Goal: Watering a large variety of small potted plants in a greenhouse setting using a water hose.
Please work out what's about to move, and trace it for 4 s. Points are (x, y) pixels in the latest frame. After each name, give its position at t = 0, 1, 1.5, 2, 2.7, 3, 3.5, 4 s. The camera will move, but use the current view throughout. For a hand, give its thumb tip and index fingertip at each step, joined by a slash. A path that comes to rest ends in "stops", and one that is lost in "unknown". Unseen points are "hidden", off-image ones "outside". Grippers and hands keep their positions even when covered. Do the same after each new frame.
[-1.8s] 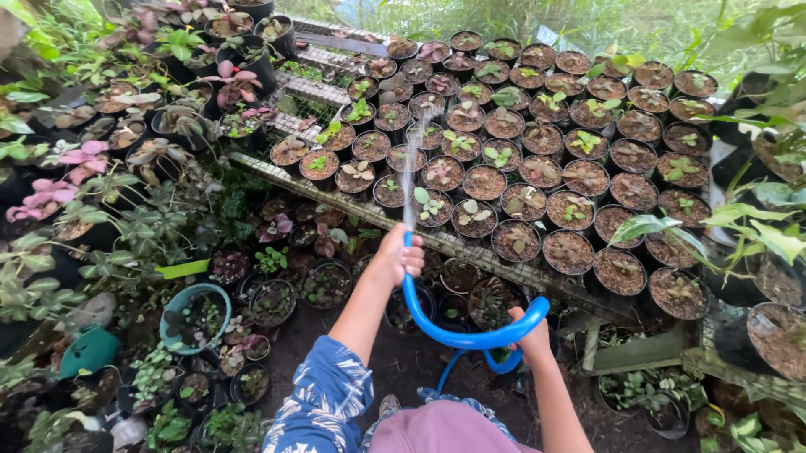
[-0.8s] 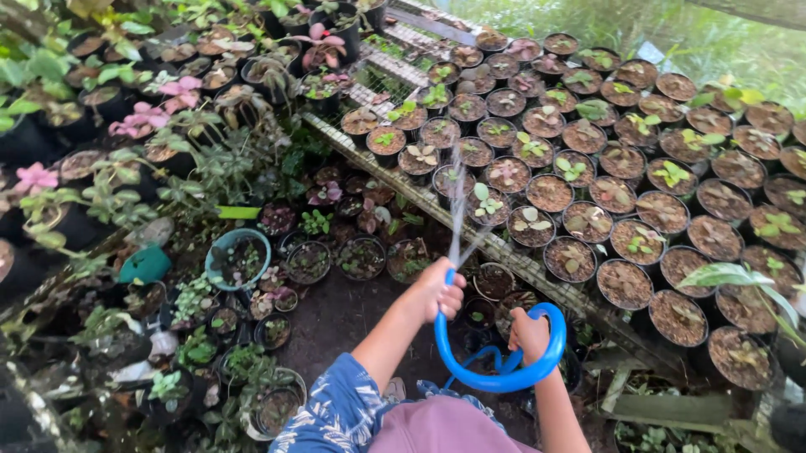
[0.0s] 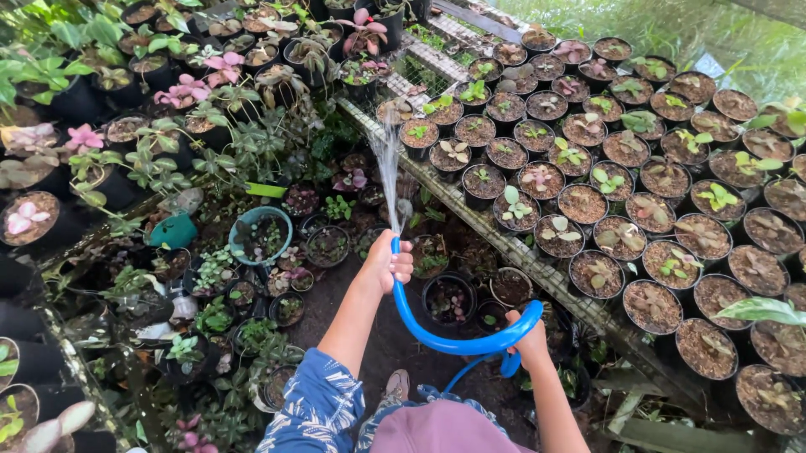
blue water hose: (447, 346) (442, 329) (437, 307) (436, 310) (428, 306) (423, 306) (418, 303) (395, 307)
left hand: (400, 235)/(406, 247) (385, 214)/(392, 227) (359, 193)/(370, 204) (365, 201)/(374, 211) (345, 202)/(356, 213) (342, 205)/(351, 216) (332, 210)/(340, 220) (293, 232)/(304, 240)
right hand: (508, 313)/(506, 328) (507, 312)/(503, 320) (510, 308)/(516, 328) (512, 307)/(515, 325) (500, 302)/(503, 317) (496, 302)/(503, 319) (490, 301)/(498, 317) (471, 296)/(481, 310)

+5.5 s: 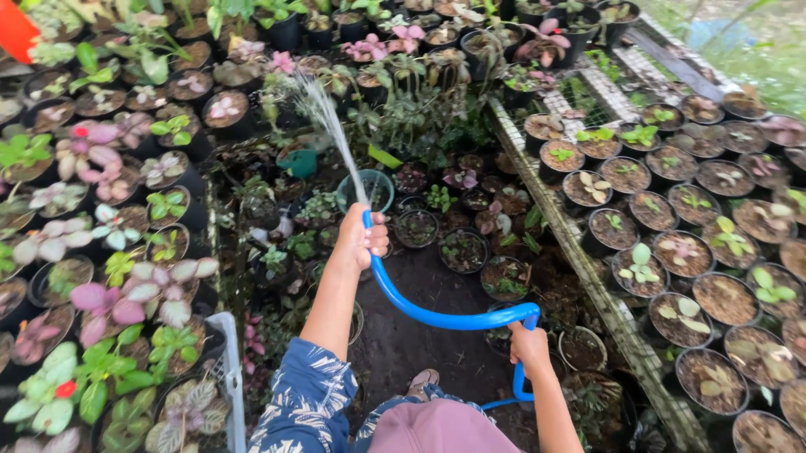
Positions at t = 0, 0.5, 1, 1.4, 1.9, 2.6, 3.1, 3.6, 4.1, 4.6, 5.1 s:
blue water hose: (438, 320) (481, 321) (490, 305) (501, 337) (534, 350) (537, 448) outside outside outside outside outside
left hand: (368, 205)/(377, 220) (447, 194)/(449, 209) (452, 177)/(456, 191) (492, 197)/(495, 213) (533, 207)/(534, 224) (588, 315)/(575, 334) (653, 403)/(633, 421) (652, 434)/(634, 447) outside outside outside
right hand: (510, 321)/(515, 338) (555, 337)/(553, 354) (562, 338)/(567, 356) (578, 362)/(574, 380) (606, 398)/(601, 417) (618, 424)/(621, 448) outside outside outside outside outside

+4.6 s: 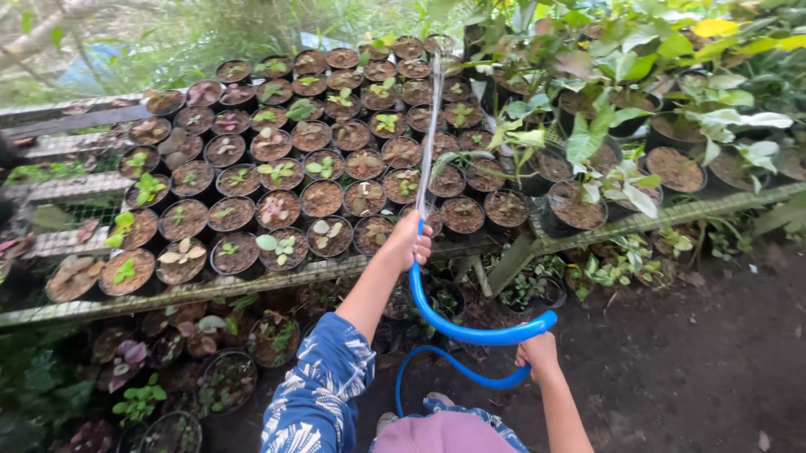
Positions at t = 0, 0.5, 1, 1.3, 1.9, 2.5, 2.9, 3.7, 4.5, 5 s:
blue water hose: (463, 335) (466, 321) (468, 331) (471, 345) (472, 347) (477, 393) (477, 435) (492, 416) (495, 379) (486, 354)
left hand: (422, 215)/(428, 231) (427, 204)/(431, 218) (434, 218)/(437, 232) (440, 239)/(443, 252) (437, 233)/(442, 247) (455, 274)/(459, 290) (473, 320)/(472, 335) (457, 310)/(461, 324) (452, 276)/(459, 291) (432, 243)/(439, 258)
right hand: (519, 328)/(522, 340) (526, 321)/(527, 338) (521, 319)/(519, 329) (522, 322)/(525, 339) (521, 326)/(520, 338) (525, 357)/(534, 377) (527, 386)/(535, 411) (539, 358)/(555, 380) (538, 330)/(548, 347) (535, 328)/(542, 346)

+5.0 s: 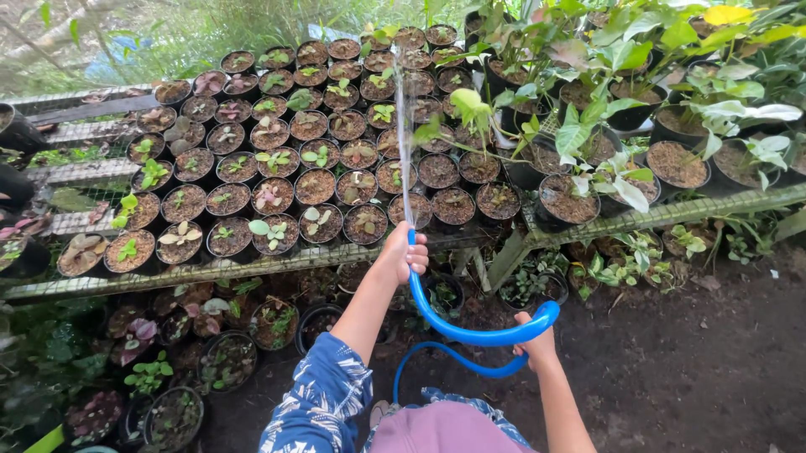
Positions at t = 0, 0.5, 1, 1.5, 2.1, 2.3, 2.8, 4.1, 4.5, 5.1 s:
blue water hose: (463, 336) (457, 321) (454, 321) (462, 346) (473, 376) (462, 375) (463, 363) (429, 408) (401, 373) (416, 337)
left hand: (414, 225)/(419, 240) (407, 209)/(412, 223) (401, 216)/(409, 229) (414, 252)/(419, 265) (428, 291)/(431, 305) (406, 297)/(411, 310) (396, 263)/(405, 278) (349, 280)/(359, 293) (357, 245)/(367, 260) (357, 232)/(370, 247)
right hand: (516, 313)/(521, 332) (513, 313)/(509, 322) (512, 310)/(510, 324) (510, 308)/(516, 324) (505, 306)/(519, 323) (505, 308)/(510, 318) (494, 306)/(509, 321) (499, 364)/(501, 353) (487, 349)/(535, 295) outside/(540, 375)

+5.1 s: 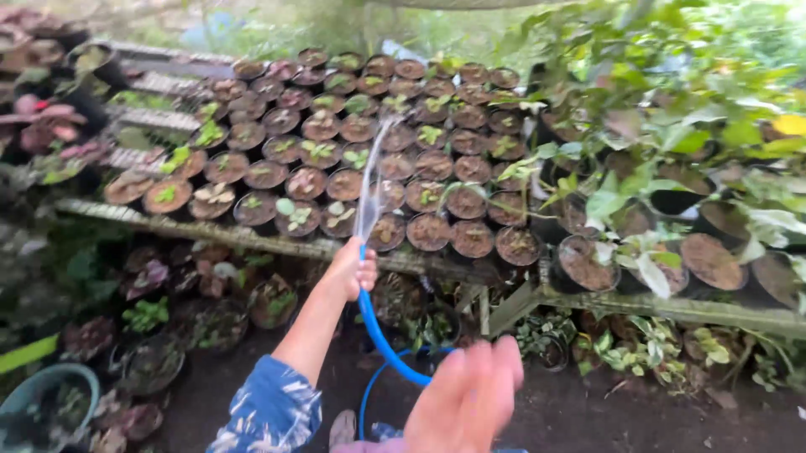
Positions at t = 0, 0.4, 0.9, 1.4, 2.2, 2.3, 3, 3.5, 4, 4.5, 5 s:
blue water hose: (388, 354) (369, 366) (367, 320) (377, 338) (353, 286) (339, 272) (292, 244) (268, 221) (216, 216) (196, 205) (182, 199)
left hand: (361, 238)/(369, 254) (342, 246)/(352, 262) (346, 222)/(357, 239) (302, 223)/(313, 235) (260, 112)/(277, 136) (237, 76)/(256, 104) outside outside outside outside outside
right hand: outside/(484, 408) (489, 342)/(444, 289) (352, 346)/(366, 335) (449, 383)/(456, 382) (462, 298)/(467, 294) (449, 293)/(455, 278) (398, 287)/(398, 242) (380, 281)/(379, 237) (349, 283)/(343, 238) (334, 279)/(331, 236) (324, 278)/(319, 233)

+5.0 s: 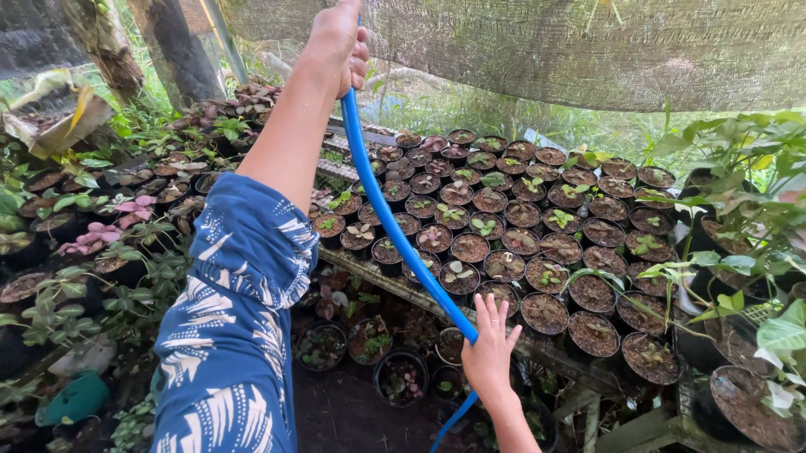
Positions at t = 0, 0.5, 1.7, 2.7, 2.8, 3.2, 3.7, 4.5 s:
blue water hose: (398, 239) (397, 241) (324, 239) (357, 238) (360, 237) (362, 236) (345, 237) (255, 202)
left hand: outside/(362, 35) outside/(359, 34) (268, 41)/(277, 69) (329, 42)/(334, 69) (333, 41)/(337, 68) (339, 47)/(340, 68) (292, 50)/(301, 77) (200, 30)/(212, 54)
right hand: (473, 339)/(480, 295) (467, 338)/(477, 297) (399, 325)/(407, 277) (430, 324)/(440, 280) (432, 324)/(442, 281) (432, 325)/(441, 281) (423, 322)/(430, 279) (328, 289)/(332, 248)

